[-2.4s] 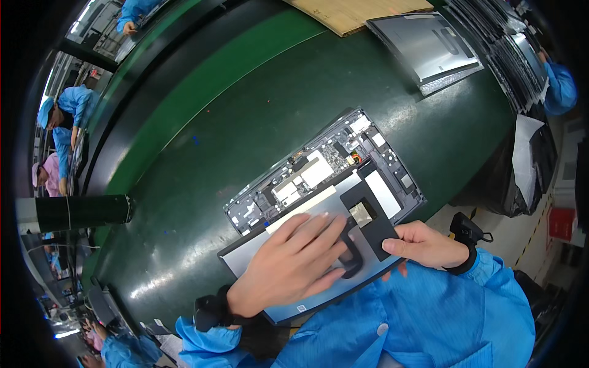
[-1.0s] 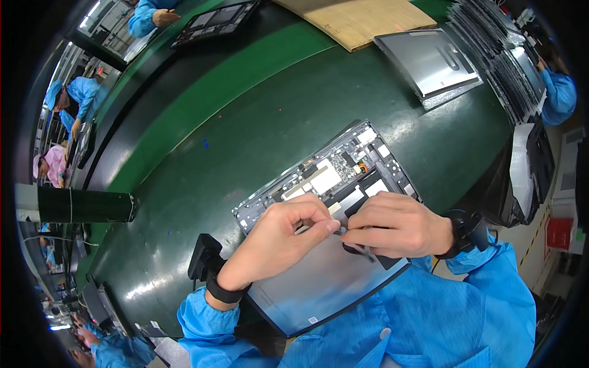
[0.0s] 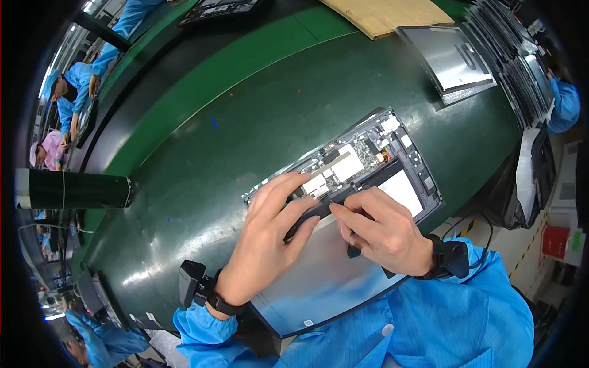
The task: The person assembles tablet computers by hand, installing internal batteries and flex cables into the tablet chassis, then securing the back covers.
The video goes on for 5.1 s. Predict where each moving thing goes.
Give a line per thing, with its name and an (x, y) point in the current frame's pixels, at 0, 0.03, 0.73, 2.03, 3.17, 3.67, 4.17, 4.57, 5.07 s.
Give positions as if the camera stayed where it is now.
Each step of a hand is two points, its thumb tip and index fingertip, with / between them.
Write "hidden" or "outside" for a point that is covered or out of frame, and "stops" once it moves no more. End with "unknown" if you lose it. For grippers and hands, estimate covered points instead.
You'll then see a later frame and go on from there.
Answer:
open tablet chassis: (345, 189) (345, 188) (344, 188) (347, 185) (161, 70) (137, 83) stops
silver display panel with flex cable: (324, 269) (323, 268) (321, 268) (327, 263) (124, 115) (115, 126) stops
open tablet chassis: (221, 7) (221, 7) (221, 7) (221, 7) (221, 7) (221, 7) (231, 1) (304, 133) (370, 185)
left hand: (312, 222)/(312, 203) (312, 223)/(312, 203) (310, 230)/(315, 206) (312, 267)/(317, 236) (151, 138)/(153, 119) (211, 25)/(215, 27) (210, 8)/(216, 9) (250, 123)/(263, 105) (331, 169)/(342, 135)
right hand: (352, 230)/(338, 206) (352, 230)/(338, 206) (348, 228)/(332, 208) (346, 233)/(336, 209) (188, 65)/(197, 57) (283, 2)/outside (284, 6)/(280, 8) (385, 85)/(361, 91) (408, 164)/(405, 155)

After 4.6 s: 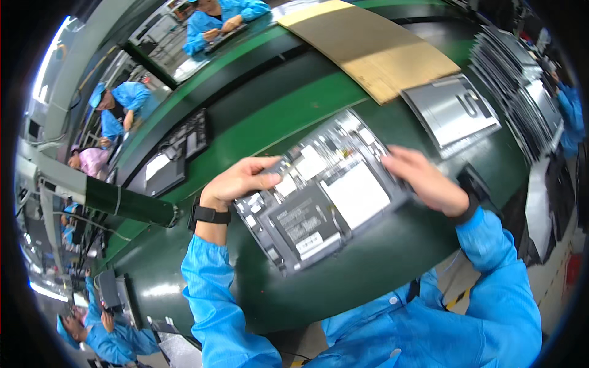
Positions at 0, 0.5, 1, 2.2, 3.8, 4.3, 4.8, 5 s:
open tablet chassis: (318, 191) (362, 234) stops
silver display panel with flex cable: (451, 112) (451, 112) (451, 112) (451, 112) (446, 106) (415, 121) (408, 147) (397, 138)
clear bubble wrap sheet: hidden hidden hidden hidden (451, 140) (423, 160) (522, 135) (541, 199)
left hand: (280, 179)/(291, 163) (340, 219)/(351, 192) (363, 227)/(382, 208) (367, 221)/(387, 201) (412, 91)/(410, 99) (356, 127)/(360, 121) (346, 129)/(351, 130) (330, 127)/(336, 126)
right hand: (385, 150)/(369, 155) (406, 216)/(403, 208) (401, 207)/(402, 204) (394, 208)/(386, 172) (495, 120)/(497, 118) (471, 117)/(459, 115) (556, 175)/(549, 173) (544, 219)/(543, 223)

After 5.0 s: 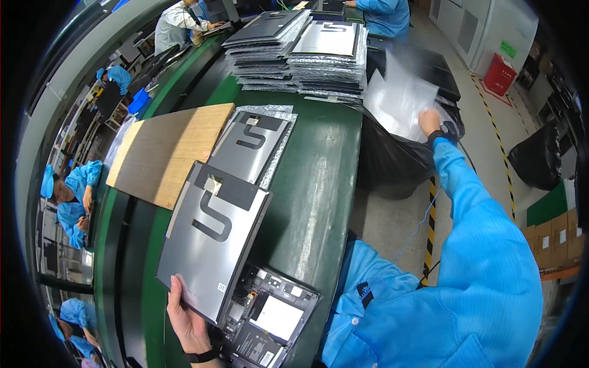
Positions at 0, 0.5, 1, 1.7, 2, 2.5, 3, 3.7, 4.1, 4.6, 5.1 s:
open tablet chassis: (269, 319) (269, 319) (269, 319) (269, 319) (269, 319) (269, 319) (269, 319) (260, 313) stops
silver display panel with flex cable: (214, 241) (221, 264) (252, 303) (275, 357) (266, 360) (264, 367) outside (270, 367) stops
clear bubble wrap sheet: (403, 99) (406, 103) (403, 118) stops
left hand: (172, 280)/(175, 273) (176, 303)/(176, 292) (210, 357)/(209, 344) outside (292, 367)/(282, 350) (290, 362)/(285, 346) (244, 348)/(255, 351) (244, 331)/(234, 327) (251, 344)/(244, 336) stops
right hand: (421, 108)/(424, 110) (369, 123)/(370, 110) (367, 205)/(341, 200) (316, 332)/(317, 339) (312, 338)/(311, 344) (280, 330)/(267, 316) (266, 337)/(251, 331) (275, 335)/(257, 333) (278, 335)/(249, 335) stops

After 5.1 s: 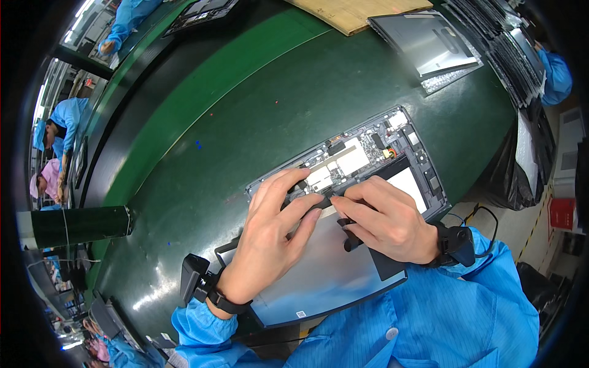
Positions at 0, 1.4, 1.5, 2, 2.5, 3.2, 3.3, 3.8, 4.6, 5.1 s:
open tablet chassis: (350, 182) (349, 182) (350, 180) (349, 185) (350, 182) (350, 179) (350, 179) (353, 191) (190, 74) (133, 105)
silver display panel with flex cable: (318, 263) (316, 265) (315, 267) (314, 268) (317, 268) (317, 268) (317, 268) (319, 279) (76, 234) (96, 135)
left hand: (314, 216)/(318, 198) (316, 224)/(324, 196) (314, 224)/(322, 196) (314, 224)/(322, 195) (316, 219)/(326, 188) (300, 223)/(310, 200) (307, 255)/(316, 236) (313, 219)/(326, 185) (177, 194)/(171, 144) (141, 148)/(133, 117)
right hand: (352, 225)/(342, 200) (348, 221)/(338, 199) (348, 222)/(337, 200) (347, 220)/(334, 197) (347, 223)/(338, 199) (346, 217)/(334, 198) (346, 216)/(334, 196) (344, 214)/(333, 195) (265, 57)/(278, 48) (199, 65)/(196, 38)

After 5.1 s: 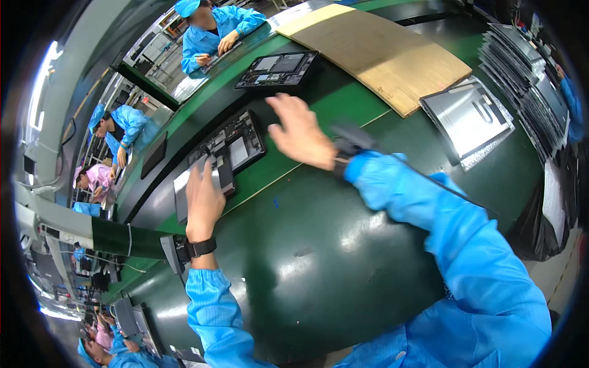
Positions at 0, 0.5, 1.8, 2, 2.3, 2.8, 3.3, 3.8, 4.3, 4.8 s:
silver display panel with flex cable: (202, 189) (212, 213) (212, 213) (212, 213) (212, 213) (212, 213) (212, 213) (212, 213) hidden hidden
open tablet chassis: (277, 70) (280, 66) (379, 262) (379, 260) (379, 261) (379, 261) (377, 261) (398, 265) stops
silver display panel with flex cable: (466, 118) (466, 118) (466, 118) (466, 118) (466, 118) (466, 118) (466, 118) (466, 118) (448, 128) (370, 196)
clear bubble wrap sheet: hidden hidden hidden hidden hidden hidden hidden (478, 153) (463, 167) (554, 183)
left hand: (212, 187)/(207, 159) (275, 74)/(276, 78) (377, 250)/(390, 232) (372, 255)/(395, 230) (370, 255)/(396, 229) (375, 244)/(397, 225) (372, 237)/(396, 222) (406, 188)/(412, 174) (430, 129)/(425, 130) (305, 211)/(305, 196)
right hand: (275, 126)/(273, 100) (331, 111)/(331, 99) (410, 233)/(413, 231) (409, 231)/(412, 225) (407, 227)/(405, 201) (408, 226)/(392, 198) (405, 230)/(386, 194) (497, 117)/(500, 98) (494, 132)/(496, 121) (555, 203)/(563, 195)

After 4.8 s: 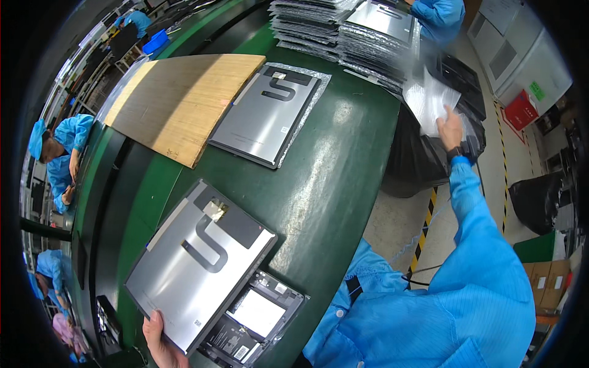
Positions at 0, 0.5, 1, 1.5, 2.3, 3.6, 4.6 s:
open tablet chassis: (247, 319) (247, 319) (247, 319) (247, 319) (247, 319) (247, 319) (231, 314)
silver display panel with flex cable: (202, 265) (216, 265) (242, 309) (247, 339) (247, 346) (245, 360) (250, 366)
clear bubble wrap sheet: (429, 97) (441, 107) (433, 124) stops
left hand: (157, 314)/(156, 298) (170, 314)/(170, 296) (216, 357)/(221, 344) (218, 366)/(194, 353) (270, 365)/(258, 344) (241, 334)/(248, 336) (222, 326)/(216, 322)
right hand: (440, 114)/(447, 100) (403, 110)/(403, 105) (331, 283)/(313, 281) (309, 315)/(308, 324) (309, 329)/(310, 337) (277, 334)/(250, 339) (266, 328)/(235, 327)

